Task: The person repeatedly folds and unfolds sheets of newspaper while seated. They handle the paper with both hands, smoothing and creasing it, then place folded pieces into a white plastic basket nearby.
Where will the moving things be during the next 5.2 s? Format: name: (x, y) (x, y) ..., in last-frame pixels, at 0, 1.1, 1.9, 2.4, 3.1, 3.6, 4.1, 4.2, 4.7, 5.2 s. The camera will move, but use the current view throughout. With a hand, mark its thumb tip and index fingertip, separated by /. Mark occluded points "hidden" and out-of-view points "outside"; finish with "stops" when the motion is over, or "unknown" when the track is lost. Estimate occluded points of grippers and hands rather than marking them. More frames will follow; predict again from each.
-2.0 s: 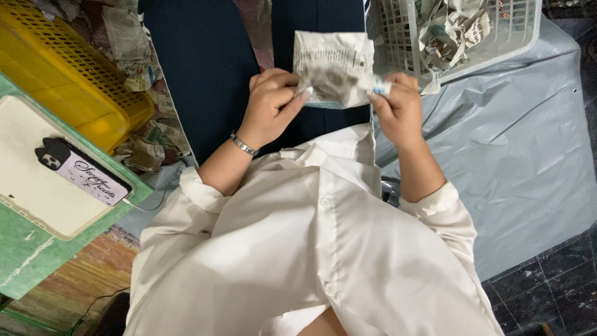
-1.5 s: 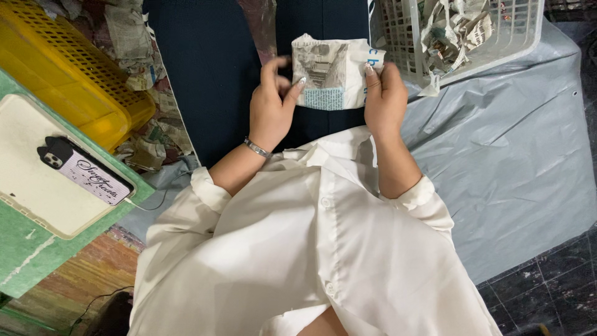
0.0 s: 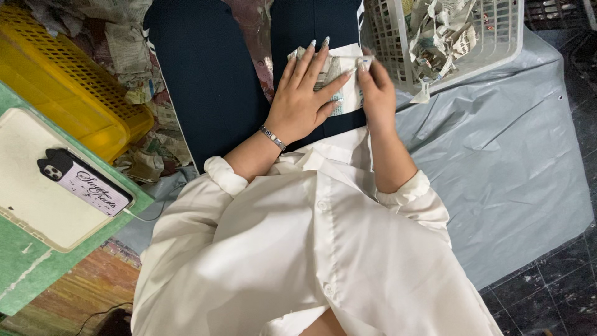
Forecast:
folded newspaper piece with blue lettering: (336, 79) (353, 70) (328, 104) (327, 85) outside outside outside outside outside outside
left hand: (338, 104)/(349, 74) (332, 99)/(314, 57) (308, 124)/(322, 107) (310, 90)/(294, 80) outside outside outside outside outside outside
right hand: (360, 69)/(365, 47) (366, 85)/(367, 85) (340, 130)/(334, 112) (341, 80)/(359, 78) outside outside outside outside outside outside

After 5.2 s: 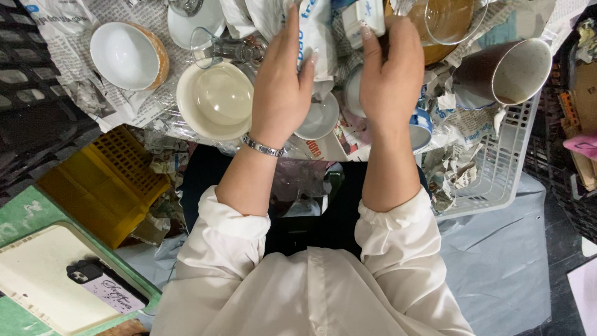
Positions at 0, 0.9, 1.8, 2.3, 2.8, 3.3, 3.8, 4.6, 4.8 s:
folded newspaper piece with blue lettering: (317, 42) (322, 18) (343, 54) (323, 25) (321, 24) (351, 53) stops
small blue and white square dish: (364, 21) (346, 29) (346, 36) (341, 43) (338, 48) (371, 66) stops
crumpled newspaper sheet with large blue headline: hidden hidden hidden hidden hidden (424, 107) (394, 89) (388, 125) (396, 120)
left hand: (311, 55)/(289, 6) (319, 52)/(310, 48) (336, 65)/(337, 39) (343, 67)/(349, 39) (336, 61)/(340, 23) (400, 143)/(408, 96) (379, 138)/(375, 70) (354, 119)/(372, 78) (359, 94)/(370, 66)
right hand: (366, 31)/(381, 26) (337, 58)/(368, 28) (351, 92)/(366, 47) unknown

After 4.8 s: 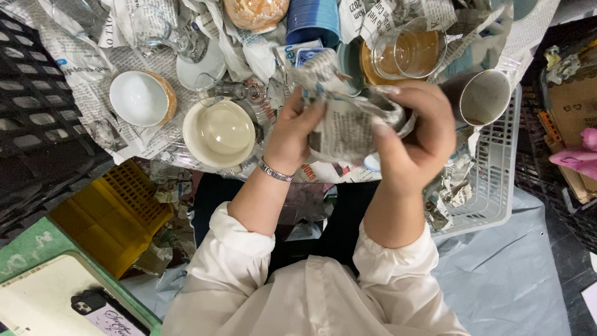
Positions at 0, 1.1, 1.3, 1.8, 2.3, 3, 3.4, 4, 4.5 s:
crumpled newspaper sheet with large blue headline: (343, 112) (319, 106) (304, 114) (286, 129) (315, 107) (314, 103) (313, 98) (307, 99) (328, 115)
left hand: (317, 100)/(325, 80) (291, 83)/(290, 55) (301, 89)/(298, 54) (291, 96)/(298, 49) (269, 122)/(276, 49) (277, 84)/(283, 74) (292, 97)/(278, 57) (283, 87)/(257, 59) (309, 96)/(278, 58)
right hand: (374, 124)/(397, 97) (359, 176)/(350, 156) (345, 208)/(316, 173) (307, 134)/(330, 74) (343, 105)/(353, 71) (328, 103)/(351, 74) (339, 99)/(357, 75) (348, 92)/(363, 54) (378, 84)/(375, 63)

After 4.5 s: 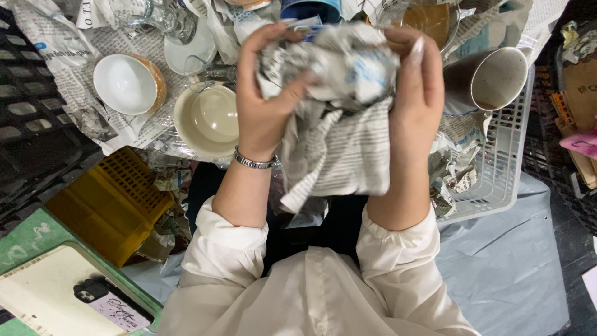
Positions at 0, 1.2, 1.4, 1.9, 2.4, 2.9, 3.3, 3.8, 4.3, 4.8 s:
crumpled newspaper sheet with large blue headline: (334, 98) (306, 106) (300, 104) (316, 93) (325, 101) (307, 75) (302, 68) (324, 151) (370, 254) (361, 255)
clear drinking glass: hidden (322, 81) (330, 72) (385, 72) (414, 71) (451, 71) outside hidden hidden hidden
left hand: (313, 77)/(279, 32) (270, 63)/(279, 49) (270, 60)/(272, 47) (287, 77)/(288, 57) (296, 80)/(302, 60) (248, 52)/(277, 20) (239, 51)/(264, 15) (277, 150)/(303, 107) (361, 290)/(349, 240) (338, 269)/(337, 251)
right hand: (390, 65)/(388, 40) (393, 69)/(429, 24) (354, 95)/(382, 42) (353, 84)/(419, 59) (386, 88)/(372, 83) (494, 83)/(467, 55) outside (435, 145)/(490, 105) (378, 252)/(403, 233) (394, 245)/(410, 236)

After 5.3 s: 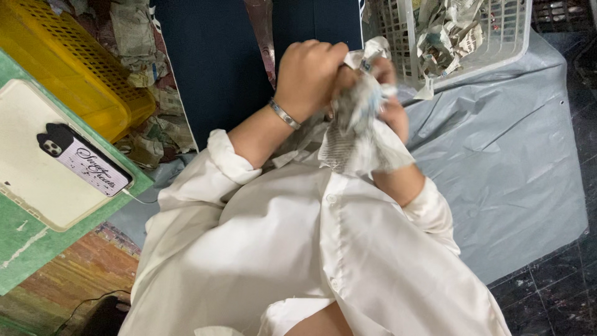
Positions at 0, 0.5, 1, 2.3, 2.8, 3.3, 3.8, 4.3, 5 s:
crumpled newspaper sheet with large blue headline: (356, 107) (332, 94) (340, 99) (300, 60) (305, 54) (290, 52) (299, 87) (301, 89) (315, 110)
torn newspaper sheet with two blue bars: hidden hidden hidden (328, 104) (333, 100) (329, 101) (396, 71) (517, 96) (284, 136)
left hand: (347, 67)/(339, 56) (333, 43)/(319, 11) (331, 96)/(331, 72) (311, 72)/(310, 60) (309, 60)/(309, 55) (274, 41)/(295, 47) (263, 39)/(288, 43) (268, 43)/(294, 50) (297, 80)/(312, 85)
right hand: (381, 105)/(379, 71) (380, 95)/(367, 64) (359, 110)/(365, 57) (381, 75)/(374, 71) (369, 71)/(364, 68) (379, 69)/(373, 69) (461, 60)/(456, 51) (562, 112)/(553, 87) (314, 102)/(308, 88)

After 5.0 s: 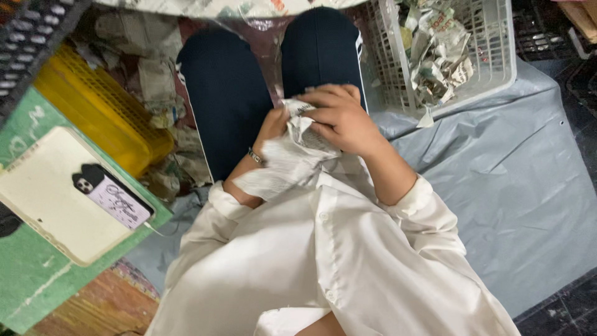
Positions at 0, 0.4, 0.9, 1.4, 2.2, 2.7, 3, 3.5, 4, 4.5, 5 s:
crumpled newspaper sheet with large blue headline: (312, 135) (312, 133) (327, 119) (330, 119) (319, 87) (314, 69) (306, 71) (297, 75) (278, 91) (201, 110) (343, 98)
torn newspaper sheet with two blue bars: (285, 161) (301, 153) (290, 137) (304, 153) (301, 134) (311, 135) (319, 133) (325, 128) (328, 131) (327, 117) (329, 162)
narrow torn newspaper strip: hidden hidden (373, 62) (440, 85) hidden hidden hidden hidden hidden hidden hidden
left hand: (295, 110)/(309, 114) (318, 137)/(317, 105) (314, 122)/(324, 101) (321, 122)/(325, 103) (333, 121)/(327, 86) (322, 93)/(306, 54) (298, 89)/(288, 55) (286, 90)/(275, 52) (264, 73)/(265, 40) (243, 88)/(235, 65) (325, 87)/(319, 61)
right hand: (310, 129)/(304, 117) (324, 129)/(316, 111) (393, 71)/(394, 53) (461, 76)/(467, 72) (360, 125)/(353, 116) (331, 131)/(332, 105) (335, 127)/(316, 109) (318, 143)/(324, 100) (321, 143)/(323, 106) (323, 134)/(316, 106) (353, 116)/(349, 96)

